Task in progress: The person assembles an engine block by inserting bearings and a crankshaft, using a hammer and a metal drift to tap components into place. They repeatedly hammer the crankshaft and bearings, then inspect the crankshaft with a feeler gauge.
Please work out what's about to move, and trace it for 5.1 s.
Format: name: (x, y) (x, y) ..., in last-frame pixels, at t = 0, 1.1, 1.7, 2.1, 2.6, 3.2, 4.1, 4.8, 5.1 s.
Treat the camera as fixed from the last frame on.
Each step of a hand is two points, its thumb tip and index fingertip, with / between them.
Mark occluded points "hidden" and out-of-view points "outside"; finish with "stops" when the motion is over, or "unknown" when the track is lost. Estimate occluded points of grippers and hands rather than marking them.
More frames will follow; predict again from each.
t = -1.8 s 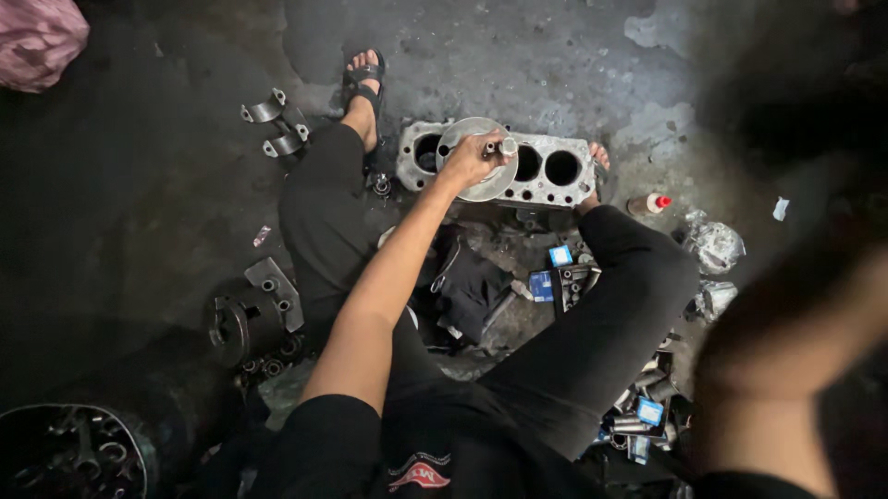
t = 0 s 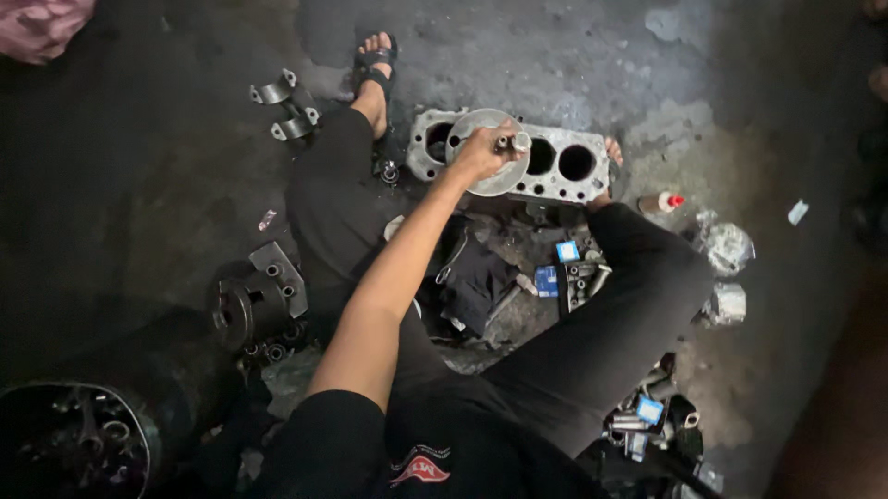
short-handled sledgehammer: hidden hidden (642, 190) (659, 148) (587, 182) (582, 172) stops
metal drift punch: (520, 143) (529, 145) (520, 138) (494, 98) (515, 131) (476, 118) (441, 132) hidden hidden
small crankshaft with connecting rod: (498, 147) (509, 148) (501, 147) (489, 152) (506, 160) (490, 167) (484, 187) (496, 164) (495, 164)
left hand: (530, 152)/(526, 130) (538, 160)/(535, 134) (533, 153)/(535, 137) (498, 124)/(494, 86) (514, 152)/(516, 123) (481, 123)/(486, 136) (448, 127)/(424, 140) (487, 189)/(492, 133) (498, 190)/(485, 137)

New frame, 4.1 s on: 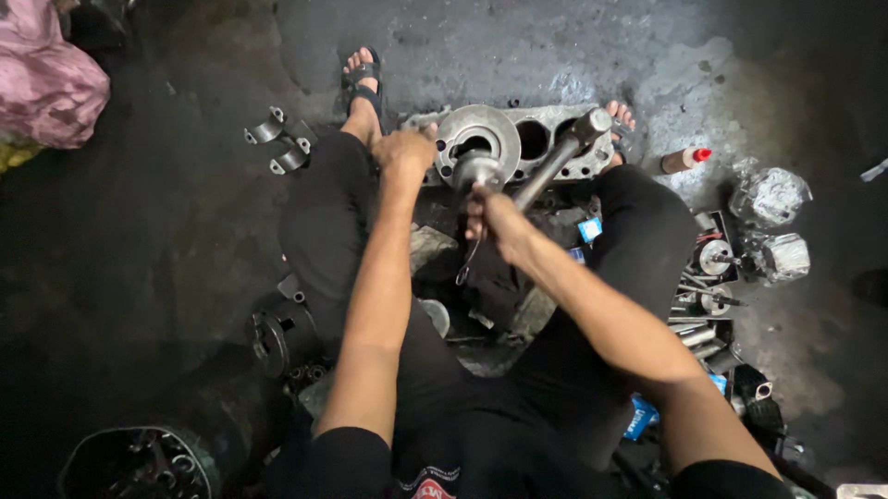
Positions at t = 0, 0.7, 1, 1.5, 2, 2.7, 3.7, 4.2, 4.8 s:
short-handled sledgehammer: (572, 141) (572, 141) (574, 148) (579, 147) (609, 139) (618, 161) (574, 121) (590, 147) (574, 145)
metal drift punch: (429, 130) hidden hidden hidden (515, 133) (508, 141) (502, 117) hidden hidden
small crankshaft with connecting rod: (477, 177) (487, 152) (486, 152) (482, 150) (491, 153) (490, 153) (479, 149) stops
left hand: (434, 124)/(414, 141) (483, 178)/(477, 121) (494, 178)/(470, 127) (475, 145)/(457, 103) (516, 150)/(519, 126) (512, 155)/(519, 134) (519, 129)/(524, 111) (494, 160)/(477, 113) (494, 129)/(466, 120)
right hand: (473, 187)/(470, 199) (574, 140)/(563, 151) (538, 184)/(561, 177) (539, 157)/(561, 167) (570, 190)/(595, 165) (575, 188)/(584, 180) (560, 177)/(561, 160) (571, 160)/(577, 170) (490, 219)/(512, 193)

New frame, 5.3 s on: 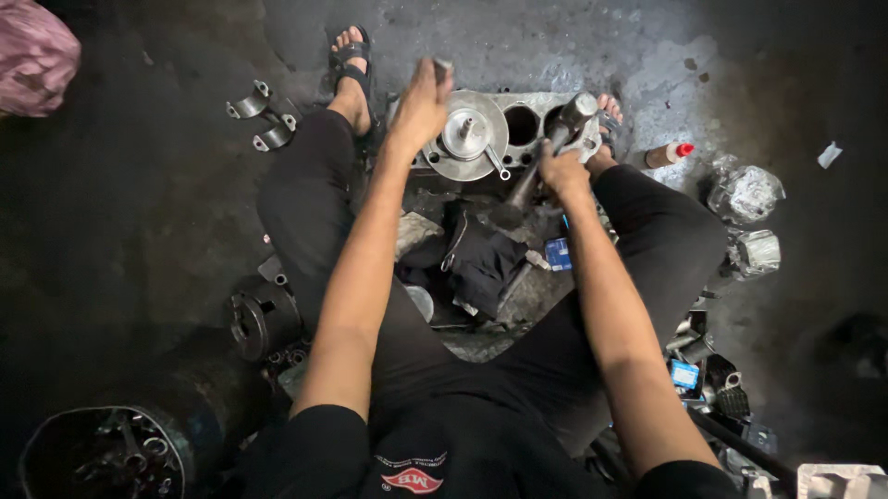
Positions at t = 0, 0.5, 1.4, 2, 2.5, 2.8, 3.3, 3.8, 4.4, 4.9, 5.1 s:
short-handled sledgehammer: (563, 130) (567, 131) (578, 112) (587, 98) (567, 127) stops
metal drift punch: (441, 71) (488, 119) (492, 119) (465, 74) hidden hidden hidden hidden hidden (389, 58) (373, 66)
small crankshaft with connecting rod: (465, 133) (470, 136) (473, 129) (470, 137) (471, 133) (481, 130) (487, 127) (504, 147) (503, 137) (479, 191) (471, 195)
left hand: (455, 85)/(440, 64) (496, 127)/(490, 105) (501, 127)/(493, 104) (484, 75)/(481, 81) (481, 120)/(466, 83) (487, 122)/(481, 80) (497, 124)/(491, 103) (515, 146)/(513, 122) (512, 135)/(509, 115) (426, 60)/(423, 67) (401, 61)/(395, 68)
right hand: (539, 140)/(578, 147) (532, 150)/(557, 149) (798, 61)/(829, 31) (562, 125)/(566, 128) (532, 142)/(548, 131) (511, 146)/(518, 113) (503, 156)/(526, 127) (514, 147)/(538, 122) (515, 142)/(529, 129) (511, 168)/(476, 205) (501, 176)/(474, 205)

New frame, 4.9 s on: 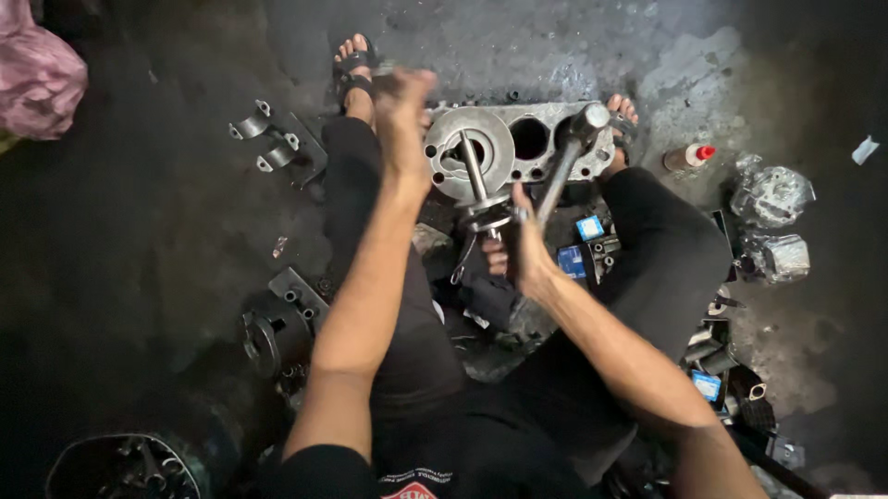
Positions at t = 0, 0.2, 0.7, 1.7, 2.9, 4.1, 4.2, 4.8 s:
metal drift punch: (388, 83) (372, 90) (409, 87) (470, 82) (508, 128) (480, 111) (486, 102) (495, 103)
small crankshaft with connecting rod: (487, 212) (479, 213) (475, 150) (475, 150) (485, 139) (484, 150) (491, 143) (505, 133)
left hand: (428, 84)/(425, 89) (401, 84)/(395, 92) (434, 152)/(419, 127) (487, 98)/(475, 82) (517, 142)/(518, 116) (493, 129)/(475, 93) (494, 127)/(471, 91) (509, 128)/(488, 99)
right hand: (520, 186)/(484, 224) (510, 192)/(483, 222) (535, 155)/(495, 179) (543, 163)/(590, 164) outside (518, 153)/(538, 146) (503, 144)/(505, 146) (520, 147)/(499, 145)

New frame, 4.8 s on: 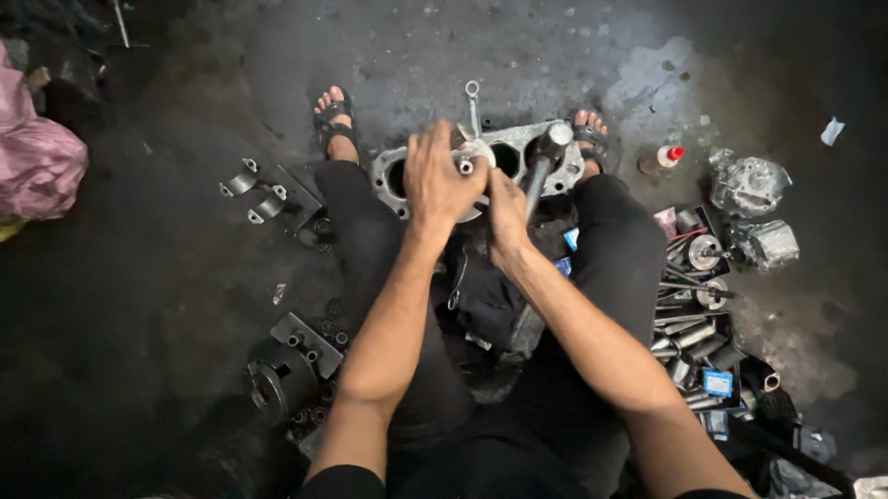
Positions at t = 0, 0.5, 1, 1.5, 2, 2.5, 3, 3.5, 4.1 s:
short-handled sledgehammer: (548, 152) (548, 152) (548, 152) (548, 152) (548, 152) (548, 152) (546, 153) (544, 163) (683, 99)
metal drift punch: (459, 134) (485, 142) (421, 129) (390, 128) (355, 122) (422, 122) (479, 150) stops
small crankshaft with connecting rod: (469, 161) (485, 165) (452, 155) (527, 172) (442, 170) (447, 180) (459, 168) stops
left hand: (476, 155)/(453, 131) (493, 163)/(474, 139) (436, 138)/(445, 129) (406, 136)/(406, 111) (366, 116)/(377, 117) (438, 140)/(431, 121) (490, 167)/(486, 142) (489, 160)/(490, 141) (493, 156)/(488, 134)
right hand: (492, 170)/(473, 172) (511, 174)/(491, 178) (535, 151)/(543, 142) (566, 125)/(528, 132) (439, 164)/(449, 148) (511, 195)/(524, 171) (512, 169)/(575, 160) (521, 197)/(557, 163) (598, 124)/(651, 66)

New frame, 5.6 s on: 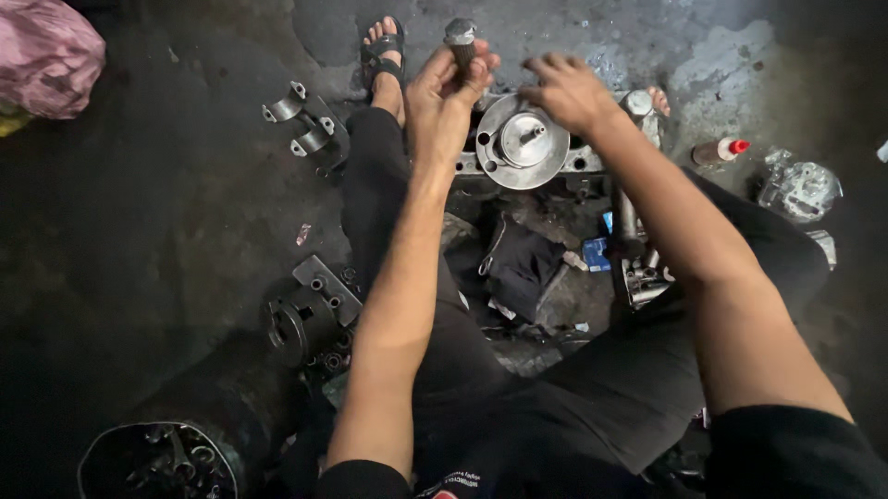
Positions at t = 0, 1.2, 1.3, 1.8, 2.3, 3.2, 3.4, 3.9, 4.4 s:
metal drift punch: (461, 42) (632, 171) (635, 171) (690, 153) (680, 163) (643, 166) (637, 165) stops
left hand: (482, 62)/(481, 46) (608, 161)/(620, 118) (596, 146)/(599, 114) (540, 205)/(521, 178) (478, 148)/(473, 122) (527, 186)/(498, 175) (476, 134)/(469, 115) (511, 202)/(501, 205) (503, 157)/(493, 136)
right hand: (535, 104)/(520, 97) (592, 176)/(578, 166) (623, 148)/(598, 155) (676, 131)/(657, 147) (656, 145)/(647, 165) (616, 152)/(615, 163) (611, 152)/(611, 163) (611, 158)/(610, 169) (604, 158)/(603, 167)

